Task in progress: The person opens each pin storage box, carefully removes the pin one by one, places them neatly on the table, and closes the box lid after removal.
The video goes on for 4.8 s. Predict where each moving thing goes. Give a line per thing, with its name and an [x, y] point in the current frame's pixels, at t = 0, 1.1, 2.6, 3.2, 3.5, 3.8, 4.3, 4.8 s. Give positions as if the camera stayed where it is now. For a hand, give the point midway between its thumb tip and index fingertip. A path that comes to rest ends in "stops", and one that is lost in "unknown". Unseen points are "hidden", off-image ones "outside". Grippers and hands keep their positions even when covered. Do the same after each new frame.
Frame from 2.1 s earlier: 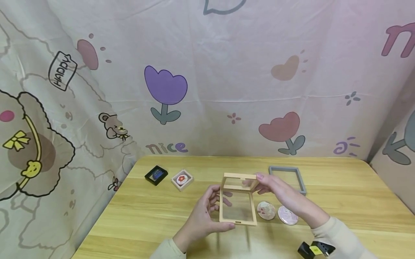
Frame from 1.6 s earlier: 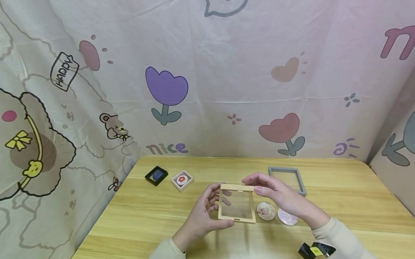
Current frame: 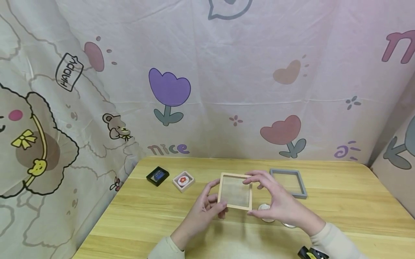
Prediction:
pale yellow clear-window pin box: [235, 192] [234, 186] [240, 189] [249, 180] [251, 180] stops
left hand: [221, 193] [222, 197] [228, 201] [228, 218] [227, 218] [226, 219] [225, 219] [220, 215]
right hand: [242, 200] [246, 189] [238, 190] [247, 181] stops

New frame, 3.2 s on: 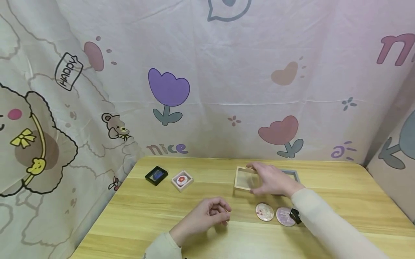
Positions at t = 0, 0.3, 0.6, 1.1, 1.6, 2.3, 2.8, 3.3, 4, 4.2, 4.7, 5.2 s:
left hand: [227, 217] [226, 217] [225, 218] [223, 218] [218, 214] [197, 199] [179, 187] [173, 186] stops
right hand: [246, 180] [246, 179] [247, 180] [247, 183] [248, 182] [232, 172] [210, 177] [197, 184] [187, 187] [186, 187] [185, 189] [183, 189]

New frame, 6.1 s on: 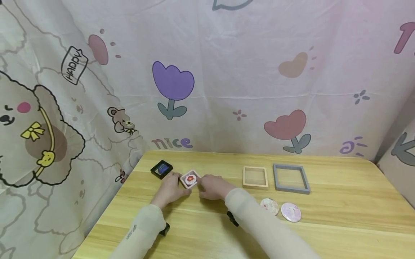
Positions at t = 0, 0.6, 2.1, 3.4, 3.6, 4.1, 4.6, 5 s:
pale pink clear-window pin box: [190, 180] [200, 188] [238, 197] [243, 197] stops
round pin with red flower: [191, 179] [201, 187] [237, 197] [243, 196] stops
left hand: [181, 186] [192, 195] [227, 202] [233, 201] stops
right hand: [193, 190] [206, 204] [235, 196] [238, 202] stops

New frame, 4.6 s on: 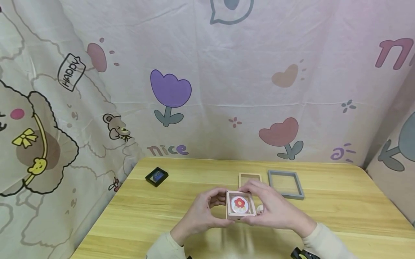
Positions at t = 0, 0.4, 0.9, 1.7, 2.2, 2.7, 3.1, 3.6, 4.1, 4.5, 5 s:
pale pink clear-window pin box: [241, 204] [241, 204] [241, 204] [240, 204] [240, 203] [240, 202] [241, 203] [241, 202] [238, 195] [235, 192] [234, 192]
round pin with red flower: [239, 205] [240, 204] [240, 204] [238, 205] [239, 205] [239, 206] [241, 209] [241, 208] [237, 203] [235, 199] [234, 198]
right hand: [235, 209] [236, 207] [236, 204] [236, 198] [238, 195] [239, 193] [240, 191] [240, 189] [246, 183] [242, 188] [233, 198]

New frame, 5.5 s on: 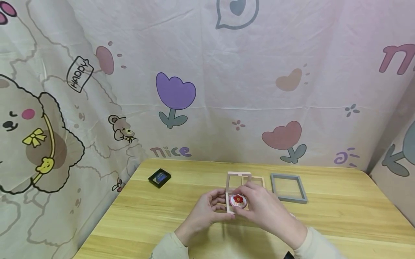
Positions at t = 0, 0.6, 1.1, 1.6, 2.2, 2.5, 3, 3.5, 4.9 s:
pale pink clear-window pin box: [239, 193] [239, 193] [238, 193] [236, 192] [233, 190] [231, 188] [226, 183] [222, 180] [223, 181]
round pin with red flower: [239, 201] [239, 201] [239, 201] [241, 199] [244, 198] [245, 197] [250, 197] [248, 203] [246, 212]
left hand: [229, 206] [229, 206] [228, 206] [228, 205] [224, 201] [222, 200] [216, 195] [213, 192] [213, 193]
right hand: [230, 205] [231, 205] [230, 204] [232, 203] [235, 201] [237, 201] [240, 200] [241, 206] [241, 217]

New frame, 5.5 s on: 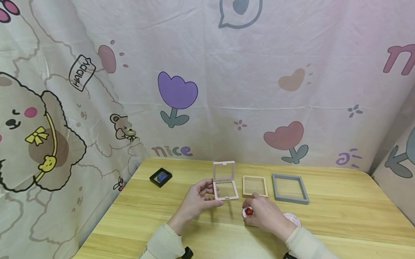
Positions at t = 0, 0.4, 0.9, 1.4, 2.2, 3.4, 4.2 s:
pale pink clear-window pin box: [225, 181] [225, 182] [233, 189] [240, 197] [239, 203] [235, 197] [236, 198]
left hand: [216, 194] [216, 194] [223, 202] [230, 209] [229, 206] [226, 198] [228, 198]
right hand: [243, 217] [242, 215] [247, 185] [246, 183] [242, 193] [239, 196] [241, 198]

